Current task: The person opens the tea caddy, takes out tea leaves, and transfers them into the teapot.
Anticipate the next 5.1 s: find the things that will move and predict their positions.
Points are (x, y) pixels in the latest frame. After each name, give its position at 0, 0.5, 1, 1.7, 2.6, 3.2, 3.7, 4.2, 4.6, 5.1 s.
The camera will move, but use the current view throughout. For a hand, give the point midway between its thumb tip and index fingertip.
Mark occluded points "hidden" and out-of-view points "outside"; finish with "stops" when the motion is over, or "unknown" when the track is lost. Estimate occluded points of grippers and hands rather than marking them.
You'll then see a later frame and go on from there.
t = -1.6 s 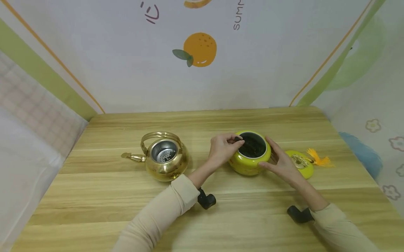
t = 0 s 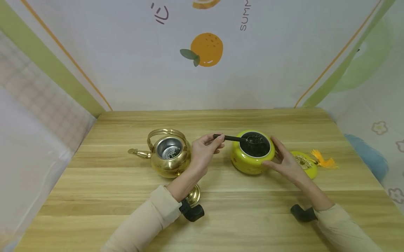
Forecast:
dark tea scoop: (237, 139) (230, 142) (200, 146) (152, 157) (150, 154) (154, 154) (152, 155) (150, 154) (145, 158) (140, 162)
left hand: (220, 136) (209, 139) (177, 146) (131, 160) (129, 156) (138, 159) (137, 160) (129, 159) (124, 162) (115, 168)
right hand: (265, 149) (266, 147) (245, 148) (197, 149) (179, 150) stops

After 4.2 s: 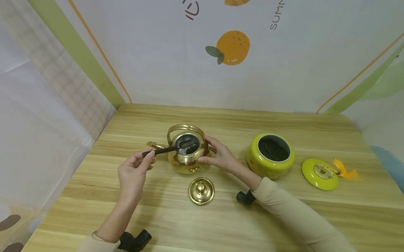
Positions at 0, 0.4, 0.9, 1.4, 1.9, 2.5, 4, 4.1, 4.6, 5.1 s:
dark tea scoop: (169, 149) (164, 153) (159, 156) (131, 170) (127, 171) (137, 178) (139, 181) stops
gold teapot lid: (201, 191) (201, 191) (201, 191) (201, 191) (201, 191) (201, 191) (201, 191) (202, 191) (201, 191) (181, 166)
left hand: (149, 152) (145, 155) (136, 160) (111, 175) (112, 177) (125, 192) (198, 189) (198, 190) (196, 189) (175, 162)

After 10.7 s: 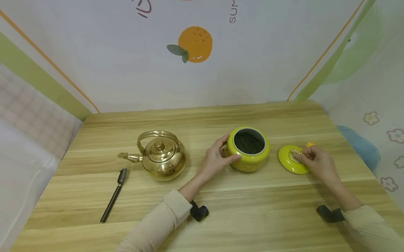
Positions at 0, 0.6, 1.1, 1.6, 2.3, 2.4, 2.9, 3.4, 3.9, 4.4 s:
yellow caddy lid with tassel: (294, 159) (294, 144) (261, 137) (251, 139) (248, 141) stops
right hand: (297, 156) (300, 141) (265, 134) (253, 134) (250, 137) stops

